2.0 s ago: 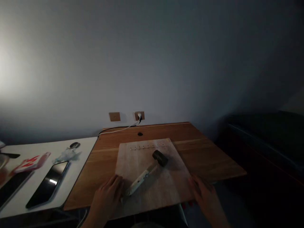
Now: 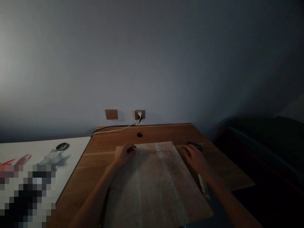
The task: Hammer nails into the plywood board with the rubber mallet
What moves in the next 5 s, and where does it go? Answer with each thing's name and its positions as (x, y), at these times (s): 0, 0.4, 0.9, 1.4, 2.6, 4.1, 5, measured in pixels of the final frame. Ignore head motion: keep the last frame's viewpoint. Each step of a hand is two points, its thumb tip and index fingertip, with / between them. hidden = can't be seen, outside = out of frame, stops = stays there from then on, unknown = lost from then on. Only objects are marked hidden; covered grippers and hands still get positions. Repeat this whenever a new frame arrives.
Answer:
bunch of small metal nails: (148, 150) (148, 150) (149, 150) (149, 150) (145, 151) (141, 150) (144, 153)
left hand: (134, 150)/(136, 148) (135, 152)/(138, 151) (136, 152)/(137, 152) (135, 152)/(139, 150) (134, 153)/(138, 150) (137, 152)/(142, 152) (144, 156)/(146, 151)
right hand: (185, 150)/(180, 147) (165, 148)/(164, 150) (162, 150)/(158, 149) (159, 145)/(157, 147) (154, 148)/(149, 147) (146, 150)/(139, 149) (196, 170)/(195, 158)

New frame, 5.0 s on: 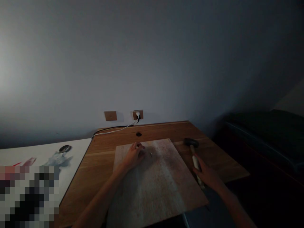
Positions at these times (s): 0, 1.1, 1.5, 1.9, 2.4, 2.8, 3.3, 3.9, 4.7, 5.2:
rubber mallet: (195, 159) (165, 165) (163, 168) (163, 168) (163, 168) (163, 168) (163, 168) (163, 168) (163, 168) (177, 164)
plywood board: (150, 176) (150, 176) (150, 176) (149, 175) (150, 178) (144, 174) (115, 180) (112, 179) (146, 177) (146, 177)
bunch of small metal nails: (143, 152) (140, 153) (149, 153) (149, 155) (149, 158) (149, 162) stops
left hand: (143, 154)/(145, 149) (143, 138)/(145, 138) (147, 155)/(151, 153) (148, 161)/(149, 150) (147, 169)/(148, 158) (104, 209)/(107, 192) (73, 208)/(71, 201) (74, 206)/(69, 196) (138, 183)/(139, 167) (160, 167)/(163, 158)
right hand: (194, 165)/(193, 154) (162, 179)/(160, 167) (171, 179)/(169, 167) (189, 174)/(186, 168) (190, 175)/(187, 170) (182, 179)/(179, 174) (149, 182)/(147, 176) (148, 180)/(147, 169) (170, 177)/(171, 165) (181, 175)/(178, 160)

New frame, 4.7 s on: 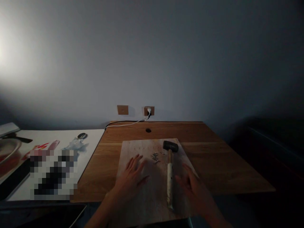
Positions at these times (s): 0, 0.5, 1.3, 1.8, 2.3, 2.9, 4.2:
rubber mallet: (170, 167) (187, 165) (199, 153) (199, 153) (199, 153) (199, 153) (199, 158)
left hand: (146, 176)/(148, 161) (169, 164)/(172, 156) (155, 144)/(158, 144) (152, 142)/(154, 142) (152, 142)/(154, 142) (165, 147)/(170, 142) (168, 148)/(172, 142)
right hand: (179, 176)/(180, 164) (190, 175)/(188, 161) (179, 156)/(173, 153) (174, 146)/(172, 147) (173, 146)/(170, 147) (173, 146)/(167, 141) (196, 156)/(195, 160)

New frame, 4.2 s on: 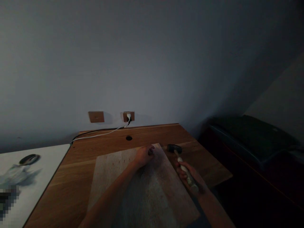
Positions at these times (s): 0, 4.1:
rubber mallet: (182, 165) (170, 171)
left hand: (151, 156)/(154, 149) (141, 172)/(145, 169)
right hand: (178, 161)/(177, 165) (167, 175)/(167, 165)

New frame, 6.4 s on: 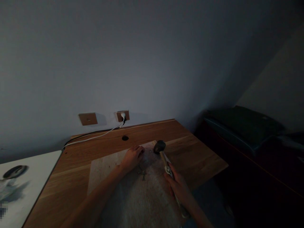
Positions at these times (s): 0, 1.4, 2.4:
rubber mallet: (168, 168) (163, 167) (161, 171)
right hand: (165, 172)/(165, 162) (161, 172)/(160, 161) (159, 176)/(159, 165)

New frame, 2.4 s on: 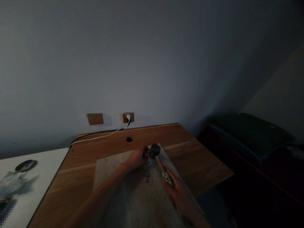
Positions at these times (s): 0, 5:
rubber mallet: (165, 174) (163, 181)
left hand: (145, 158)/(148, 152) (132, 158)/(136, 158)
right hand: (163, 178)/(163, 168) (162, 186)/(162, 174)

